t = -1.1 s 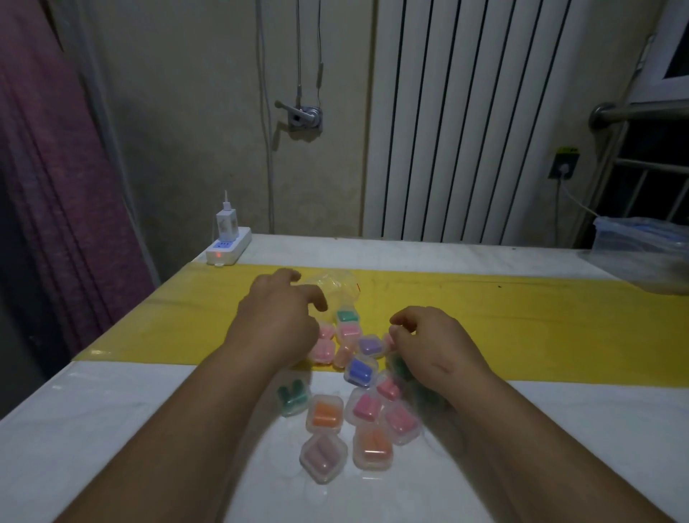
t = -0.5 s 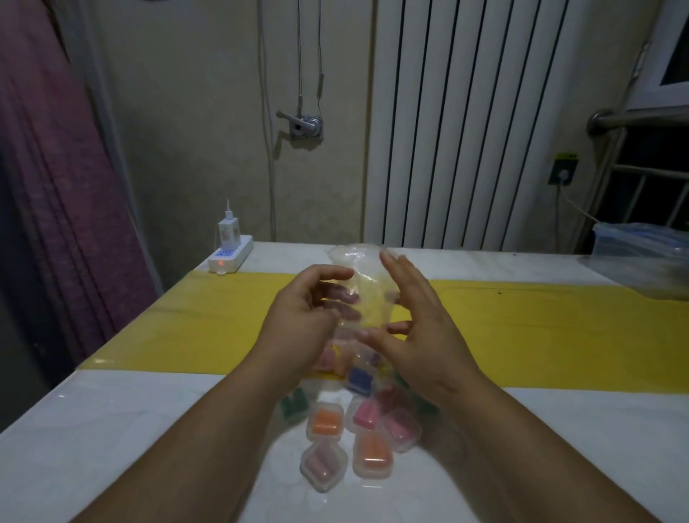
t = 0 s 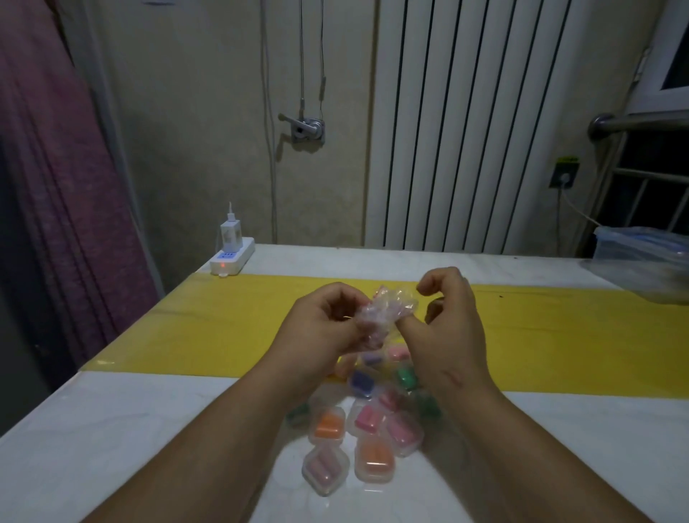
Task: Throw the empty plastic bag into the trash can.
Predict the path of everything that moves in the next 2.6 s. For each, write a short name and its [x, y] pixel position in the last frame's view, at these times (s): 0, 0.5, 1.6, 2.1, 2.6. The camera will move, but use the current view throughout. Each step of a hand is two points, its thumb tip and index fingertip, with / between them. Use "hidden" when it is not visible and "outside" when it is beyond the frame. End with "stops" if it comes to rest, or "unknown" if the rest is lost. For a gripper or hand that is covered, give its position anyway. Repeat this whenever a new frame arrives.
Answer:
clear plastic bag: [385, 311] [377, 307] [214, 306] outside outside
left hand: [372, 322]/[371, 312] [357, 308]/[369, 303] [202, 308]/[195, 299] outside outside
right hand: [398, 310]/[408, 296] [385, 306]/[375, 303] [220, 301]/[212, 296] outside outside

